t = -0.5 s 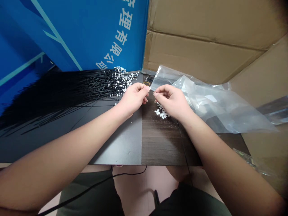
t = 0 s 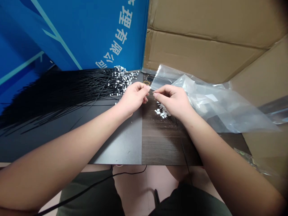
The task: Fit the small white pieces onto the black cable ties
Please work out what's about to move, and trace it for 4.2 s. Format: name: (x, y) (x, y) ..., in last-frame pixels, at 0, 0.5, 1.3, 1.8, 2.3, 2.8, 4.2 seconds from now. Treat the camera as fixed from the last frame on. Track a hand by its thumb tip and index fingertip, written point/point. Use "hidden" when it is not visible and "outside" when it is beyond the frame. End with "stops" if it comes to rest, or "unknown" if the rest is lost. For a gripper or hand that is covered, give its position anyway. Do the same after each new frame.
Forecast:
black cable tie: (182, 143) (181, 143) (179, 139) (179, 139) (180, 139) (176, 136) (175, 136)
left hand: (149, 88)/(148, 93) (150, 89)/(149, 93) (150, 89)/(149, 93) (151, 89)/(149, 93) (152, 90)/(149, 93) (154, 92)/(152, 94) (157, 90)/(151, 93)

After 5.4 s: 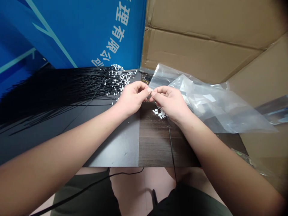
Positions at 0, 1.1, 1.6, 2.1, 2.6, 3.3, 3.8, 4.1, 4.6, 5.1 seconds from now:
black cable tie: (171, 137) (164, 139) (153, 148) (152, 149) (144, 149) (137, 151) (136, 151) (138, 151) (136, 151) (134, 150)
left hand: (153, 91)/(149, 94) (152, 93)/(148, 96) (154, 92)/(151, 96) (153, 94)/(152, 98) (149, 94)/(149, 97) (149, 95)/(148, 99) (149, 94)/(148, 98) (151, 94)/(150, 99) (148, 95)/(149, 98) (148, 94)/(148, 98)
right hand: (150, 94)/(152, 97) (154, 95)/(149, 95) (156, 89)/(153, 92) (155, 90)/(153, 92) (155, 91)/(152, 93) (154, 92)/(150, 95) (154, 92)/(150, 95) (156, 90)/(152, 94) (156, 91)/(151, 94) (155, 92)/(151, 94)

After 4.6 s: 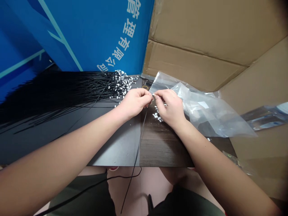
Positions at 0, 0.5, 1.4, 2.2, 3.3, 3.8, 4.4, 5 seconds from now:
black cable tie: (138, 151) (135, 150) (136, 149) (132, 150) stops
left hand: (150, 100)/(151, 103) (150, 99)/(150, 102) (151, 99)/(152, 103) (155, 97)/(152, 102) stops

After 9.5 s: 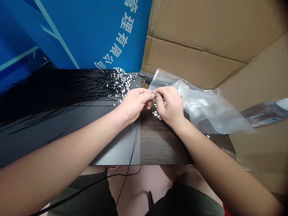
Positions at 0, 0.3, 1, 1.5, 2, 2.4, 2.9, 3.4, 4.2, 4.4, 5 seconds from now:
black cable tie: (134, 147) (133, 147) (133, 148) (131, 149) outside (70, 95) hidden hidden hidden hidden hidden
small white plastic piece: (154, 92) (155, 90) (154, 91) (153, 88) (85, 21) hidden hidden hidden hidden hidden hidden
black cable tie: hidden hidden hidden hidden hidden hidden hidden hidden (156, 77) (154, 76) (146, 59)
black cable tie: hidden hidden hidden hidden hidden hidden hidden hidden (156, 77) (154, 76) (146, 59)
left hand: (156, 96)/(153, 100) (157, 95)/(154, 98) (156, 95)/(153, 99) (156, 91)/(152, 96) (86, 24)/(74, 17) (121, 82)/(125, 74) (158, 126)/(157, 129) (158, 122)/(158, 126) (157, 118)/(157, 121) (156, 115)/(156, 118) (146, 96)/(147, 100)
right hand: (158, 94)/(153, 96) (160, 93)/(155, 93) (159, 93)/(154, 95) (165, 88)/(161, 90) (161, 91)/(160, 95) (159, 91)/(157, 93) (144, 82)/(145, 82) (148, 72)/(147, 74) (150, 65)/(151, 61) (150, 64)/(149, 63) outside

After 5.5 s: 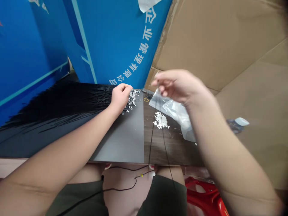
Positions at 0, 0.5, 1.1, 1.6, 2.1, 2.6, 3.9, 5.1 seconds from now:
black cable tie: (165, 144) (149, 149) (150, 154) (151, 154) (151, 148) (149, 148) (147, 150) (173, 130)
black cable tie: (152, 133) (154, 143) (153, 141) (152, 141) (148, 140) (146, 139) (147, 150) (141, 158)
small white plastic piece: (132, 89) (139, 97) (145, 104) (142, 101) (152, 105) (151, 106) (152, 105) hidden
left hand: (131, 88)/(131, 91) (139, 98)/(138, 101) (146, 105)/(145, 106) (142, 104)/(142, 105) (154, 107)/(151, 111) (152, 109)/(150, 110) (155, 110)/(150, 111) (155, 118)/(153, 118)
right hand: (157, 78)/(158, 81) (142, 108)/(144, 109) (143, 107)/(145, 109) (147, 104)/(148, 105) (151, 99)/(153, 99) (150, 100)/(151, 100) (153, 101)/(151, 104) (190, 91)/(183, 95)

